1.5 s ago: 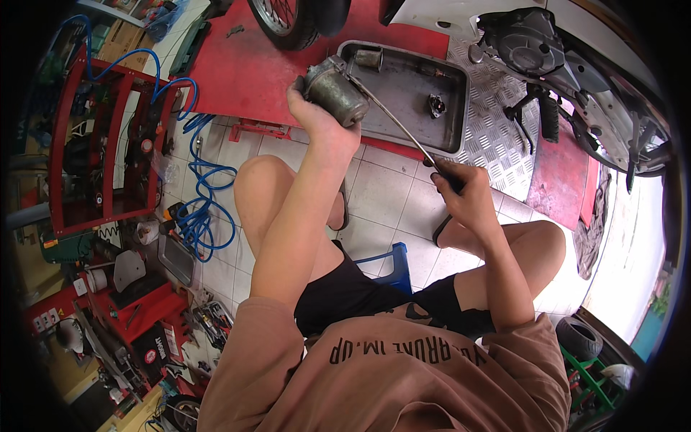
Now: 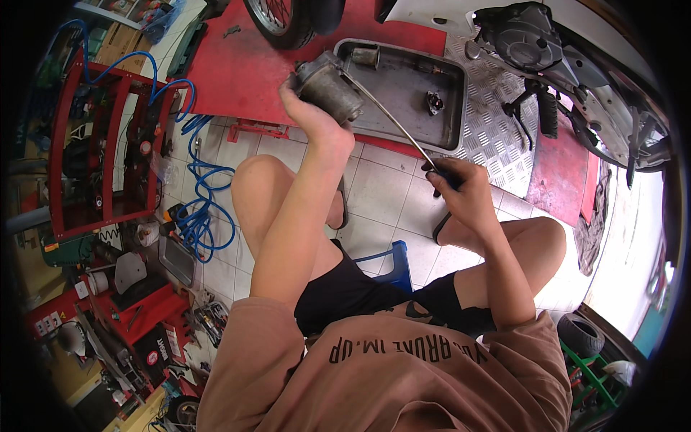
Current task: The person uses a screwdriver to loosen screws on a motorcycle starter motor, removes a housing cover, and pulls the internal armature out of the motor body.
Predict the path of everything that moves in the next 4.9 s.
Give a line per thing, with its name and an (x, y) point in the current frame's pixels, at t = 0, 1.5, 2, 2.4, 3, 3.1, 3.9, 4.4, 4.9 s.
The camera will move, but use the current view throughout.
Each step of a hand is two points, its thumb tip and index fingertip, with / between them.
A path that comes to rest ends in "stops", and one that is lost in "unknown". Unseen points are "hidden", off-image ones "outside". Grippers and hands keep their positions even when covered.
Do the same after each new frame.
grey cylindrical starter motor: (329, 89) (312, 91) (309, 91) (317, 89) (361, 82) (362, 84) stops
long blue-handled screwdriver: (410, 140) (403, 138) (403, 133) (408, 128) (427, 147) (427, 147) (416, 151) (422, 151) (418, 145)
left hand: (284, 79)/(306, 67) (269, 84)/(294, 68) (266, 86)/(291, 69) (276, 81)/(300, 66) (323, 73)/(346, 62) (327, 76)/(350, 64) (326, 77)/(345, 71) stops
right hand: (431, 179)/(431, 167) (432, 171)/(443, 162) (433, 179)/(446, 166) (441, 163)/(448, 153) (452, 174)/(445, 182) (444, 185)/(444, 187) (434, 185)/(427, 188) (436, 197)/(439, 188) (434, 194)/(438, 184)

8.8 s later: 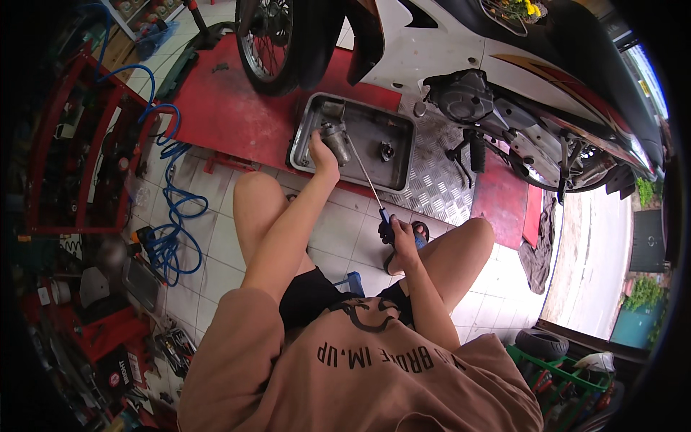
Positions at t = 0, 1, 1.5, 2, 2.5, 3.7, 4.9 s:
grey cylindrical starter motor: (336, 144) (337, 141) (338, 142) (358, 152) (355, 151) (348, 167) (361, 181)
long blue-handled screwdriver: (374, 190) (371, 191) (369, 191) (370, 196) (371, 195) (383, 206) (396, 170)
left hand: (315, 130)/(328, 127) (315, 132)/(328, 129) (316, 132)/(329, 129) (313, 127)/(328, 126) (314, 127)/(328, 125) (364, 171)/(345, 164) (359, 184)/(344, 182)
right hand: (389, 216)/(383, 224) (388, 216)/(378, 224) (388, 216)/(378, 225) (379, 221)/(377, 228) (380, 223)/(381, 224) (390, 225)/(388, 224) (413, 192)/(418, 186)

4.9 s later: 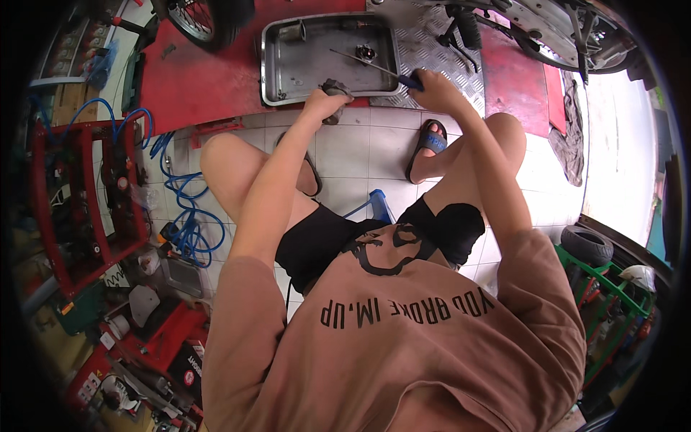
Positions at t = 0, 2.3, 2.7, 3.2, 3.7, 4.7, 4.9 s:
grey cylindrical starter motor: (336, 95) (242, 90) (247, 78) (248, 83) stops
long blue-handled screwdriver: (384, 71) (397, 58) (395, 64) (404, 69) (409, 72) (392, 92) (394, 76)
motor end cover with brushes: (365, 54) (365, 54) (365, 54) (365, 54) (365, 54) (357, 66) (380, 73)
left hand: (350, 99)/(335, 101) (251, 100)/(227, 92) (255, 78)/(236, 72) (307, 55)/(299, 53) (372, 69)/(346, 46) (372, 84)/(356, 49) (392, 94)/(377, 53)
right hand: (411, 91)/(416, 82) (420, 67)/(429, 66) (414, 71)/(422, 72) (407, 77)/(409, 72) (418, 79)/(414, 77) (394, 103)/(391, 106) (399, 74)/(387, 93)

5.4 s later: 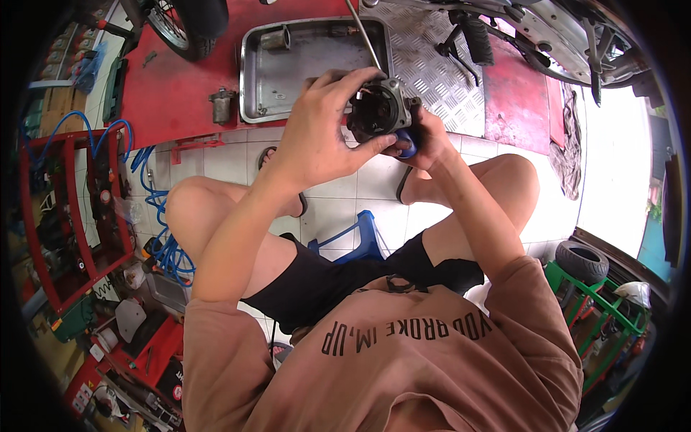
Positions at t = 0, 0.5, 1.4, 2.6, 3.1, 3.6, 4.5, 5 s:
long blue-handled screwdriver: (378, 65) (405, 63) (397, 83) (405, 84) (403, 80) (414, 67) (405, 81) (402, 83)
motor end cover with brushes: (380, 109) (389, 98) (379, 105) (382, 109) (383, 111) (400, 108) (398, 122) (393, 121)
left hand: (386, 139)/(379, 74) (361, 90)/(359, 68) (356, 104)/(353, 90) (355, 108)/(352, 96) (350, 98)/(343, 71) (347, 101)/(348, 87) (368, 126)/(377, 111) (362, 131)/(369, 118)
right hand: (421, 103)/(367, 99) (425, 116)/(388, 94) (402, 125)/(378, 103) (392, 139)/(380, 92) (399, 141)/(381, 93) (441, 138)/(391, 101) (426, 149)/(380, 103) (417, 152)/(379, 96)

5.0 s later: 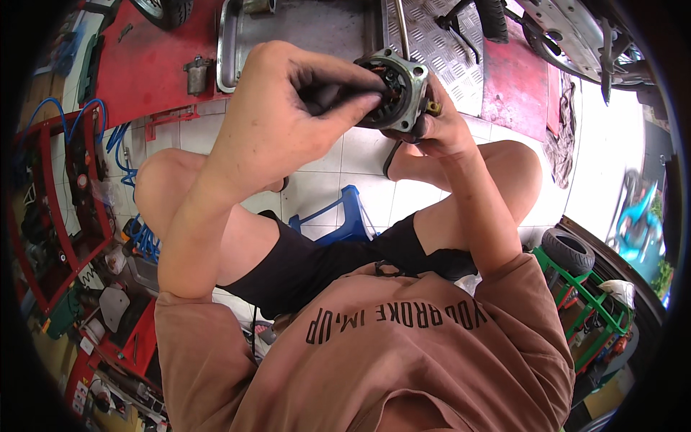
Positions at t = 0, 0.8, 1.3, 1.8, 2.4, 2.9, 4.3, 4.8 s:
long blue-handled screwdriver: (406, 49) (410, 54) (408, 52) (392, 54) (407, 57) (414, 51) (425, 50) (432, 44)
motor end cover with brushes: (392, 92) (398, 97) (404, 102) (380, 98) (377, 90) (382, 78) (397, 85) (405, 79)
left hand: (355, 102)/(364, 87) (375, 115)/(383, 99) (374, 129)/(392, 115) (348, 120)/(352, 102) (340, 105)/(347, 88) (334, 85)/(346, 64) (351, 94)/(364, 76) (356, 102)/(376, 78)
right hand: (420, 131)/(375, 62) (431, 136)/(375, 62) (441, 128)/(381, 79) (416, 126)/(369, 91) (383, 120)/(373, 71) (392, 110)/(378, 67) (413, 133)/(391, 46) (420, 121)/(396, 47)

